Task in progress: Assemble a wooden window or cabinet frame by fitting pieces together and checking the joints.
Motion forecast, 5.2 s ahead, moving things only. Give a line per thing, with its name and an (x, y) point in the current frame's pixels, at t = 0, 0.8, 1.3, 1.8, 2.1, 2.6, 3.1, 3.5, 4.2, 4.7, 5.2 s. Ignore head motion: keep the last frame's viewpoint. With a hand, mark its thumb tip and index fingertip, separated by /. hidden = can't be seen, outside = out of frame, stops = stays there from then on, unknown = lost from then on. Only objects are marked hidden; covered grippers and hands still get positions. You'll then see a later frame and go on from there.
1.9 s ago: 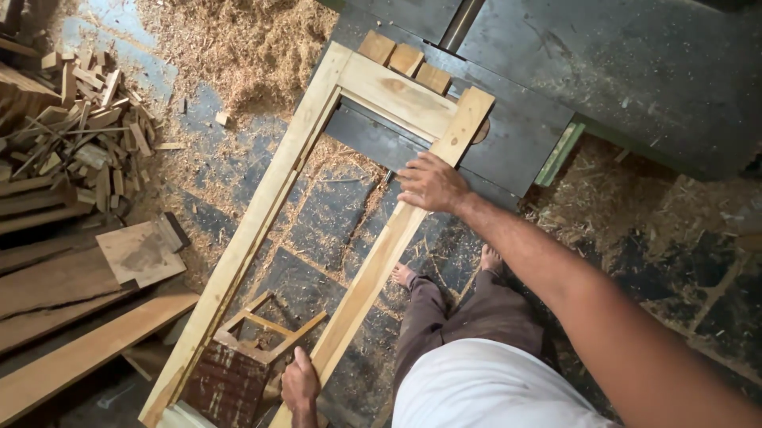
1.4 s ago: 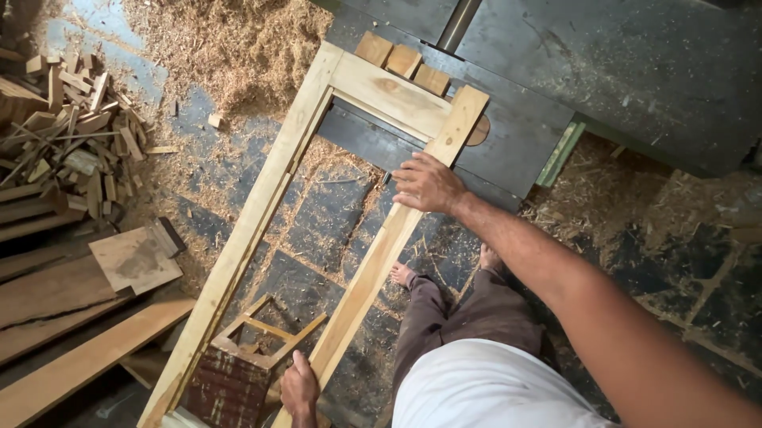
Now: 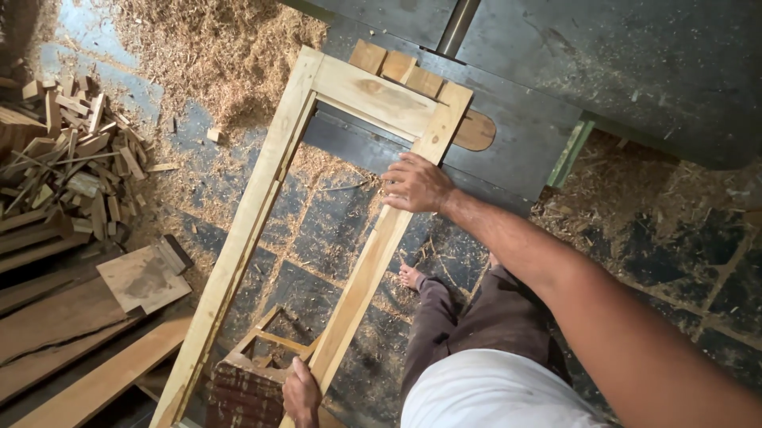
pale wooden frame: (310, 244) (300, 243) (305, 227) (230, 291) (291, 279) (345, 348) (473, 386) (484, 412) outside outside outside
left hand: (297, 359)/(309, 371) (302, 358)/(313, 372) (323, 343)/(347, 345) (149, 370)/(216, 312) (244, 353)/(297, 317) outside/(367, 373) outside outside outside outside outside
right hand: (384, 203)/(390, 191) (347, 191)/(361, 160) (296, 220)/(298, 202) (314, 344)/(291, 315) (369, 329)/(344, 305) (485, 336)/(474, 317) (556, 371)/(542, 356) (549, 414)/(526, 379) outside outside outside

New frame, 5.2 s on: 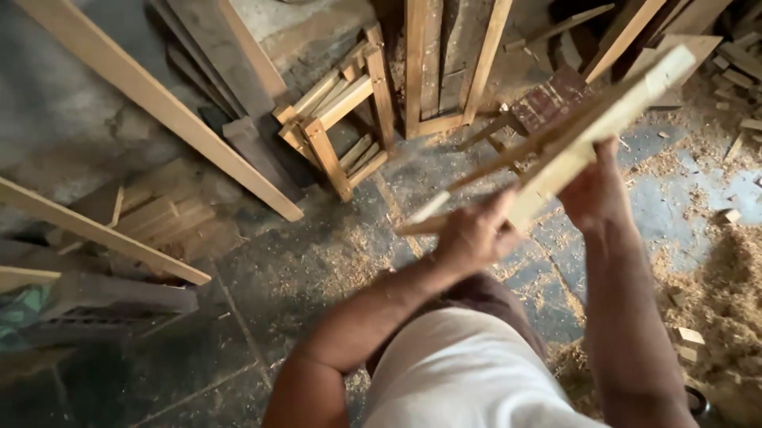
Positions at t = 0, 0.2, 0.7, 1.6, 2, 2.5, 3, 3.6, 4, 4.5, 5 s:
pale wooden frame: (560, 149) (568, 105) (525, 134) (460, 189) (469, 174) (456, 127) (427, 82) (444, 82) stops
left hand: (520, 222)/(514, 182) (496, 180)/(491, 143) (436, 186)/(437, 145) (359, 269)/(362, 240) (362, 248)/(365, 217) (359, 160)/(348, 132) (342, 89)/(337, 46) (445, 364)/(433, 364) (542, 422)/outside outside outside
right hand: (616, 134)/(561, 129) (602, 97)/(545, 95) (576, 131)/(527, 129) (582, 186)/(573, 168) (596, 171)/(584, 148) (578, 95)/(561, 93) (520, 34)/(515, 43) (435, 225)/(434, 218) (469, 294)/(464, 288) (445, 391)/(444, 385) outside

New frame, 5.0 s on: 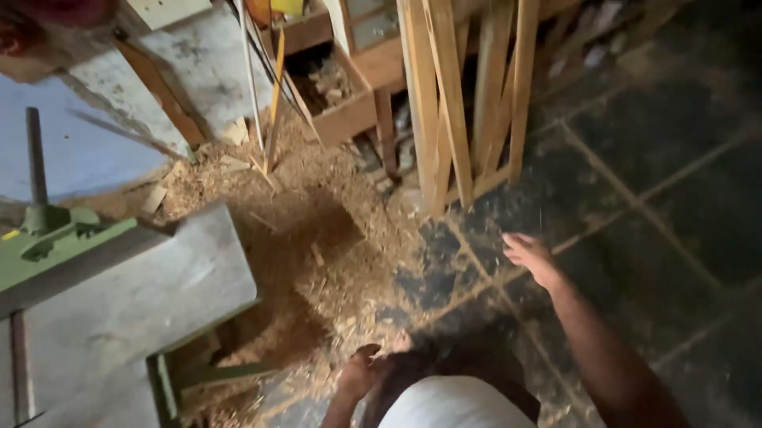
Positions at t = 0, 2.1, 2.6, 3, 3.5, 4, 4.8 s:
wooden frame with brown crosspiece: (458, 101) (458, 151) (402, 247) (341, 327) outside outside outside
left hand: (384, 358)/(377, 347) (509, 243)/(483, 248) (517, 362)/(481, 361) outside outside outside outside

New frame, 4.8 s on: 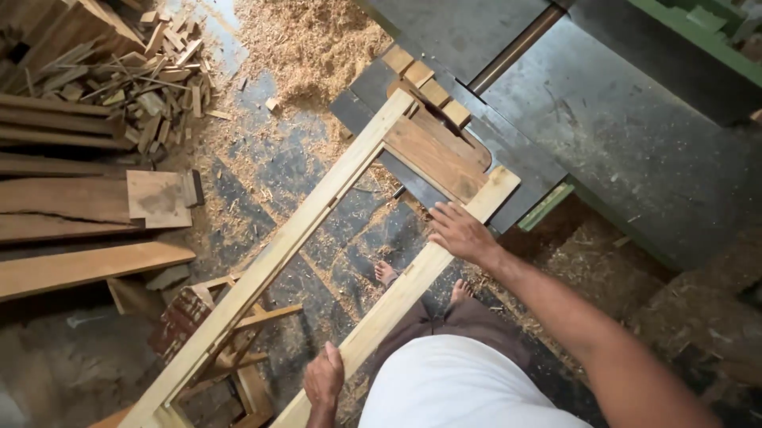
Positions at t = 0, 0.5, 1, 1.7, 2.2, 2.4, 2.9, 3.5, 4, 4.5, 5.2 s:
wooden frame with brown crosspiece: (333, 273) (324, 256) (322, 252) (320, 246) (319, 243) (319, 241) (321, 238) (319, 235) (324, 228) (327, 223) (326, 214)
left hand: (331, 346)/(334, 359) (314, 327)/(319, 344) (308, 318)/(313, 331) (305, 313)/(309, 328) (301, 312)/(308, 330) (301, 310)/(307, 325) (302, 308)/(305, 319) (300, 304)/(301, 321) (301, 300)/(301, 316) (303, 297)/(305, 306) (299, 292)/(304, 304)
right hand: (429, 240)/(433, 221) (419, 235)/(426, 214) (415, 231)/(422, 209) (410, 228)/(420, 208) (408, 228)/(416, 204) (407, 226)/(417, 204) (406, 223)/(416, 203) (403, 219)/(415, 199) (404, 217)/(417, 195) (405, 212)/(418, 193) (403, 207)/(415, 186)

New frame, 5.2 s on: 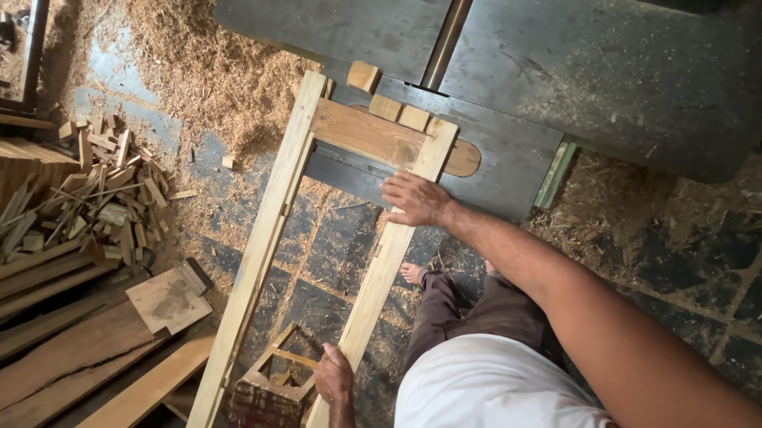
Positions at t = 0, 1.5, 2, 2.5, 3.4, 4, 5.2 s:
wooden frame with brown crosspiece: (317, 262) (302, 360) (413, 370) (465, 332) (431, 320) (413, 329) (364, 296)
right hand: (386, 221)/(388, 195) outside/(277, 417) outside (407, 411)/(390, 376) (478, 354)/(493, 331) (462, 350)/(479, 333) (431, 246)/(433, 229)

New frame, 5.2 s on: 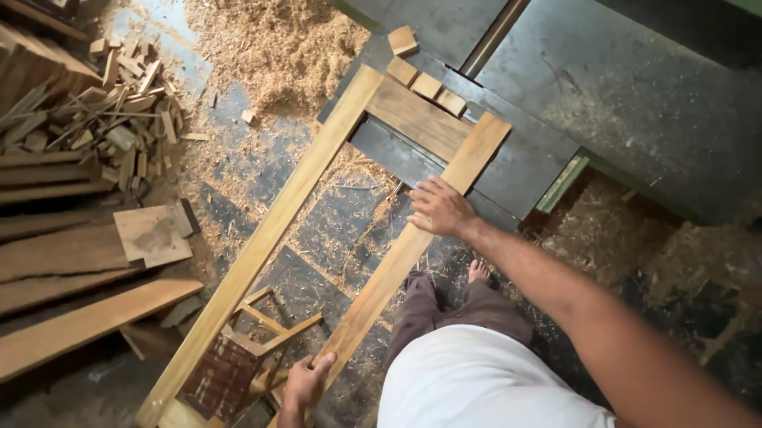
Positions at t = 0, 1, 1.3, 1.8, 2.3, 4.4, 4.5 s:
wooden frame with brown crosspiece: (333, 256) (332, 240) (331, 238) (327, 234) (298, 230) outside outside
left hand: (333, 356)/(317, 359) (323, 346)/(314, 353) (322, 345)/(316, 355) (319, 342)/(307, 348) (311, 332)/(304, 340) unknown
right hand: (410, 221)/(416, 207) (400, 215)/(408, 201) (400, 213)/(406, 199) (397, 211)/(404, 195) (370, 191)/(376, 178) (558, 408)/(657, 369) (567, 384)/(640, 327)

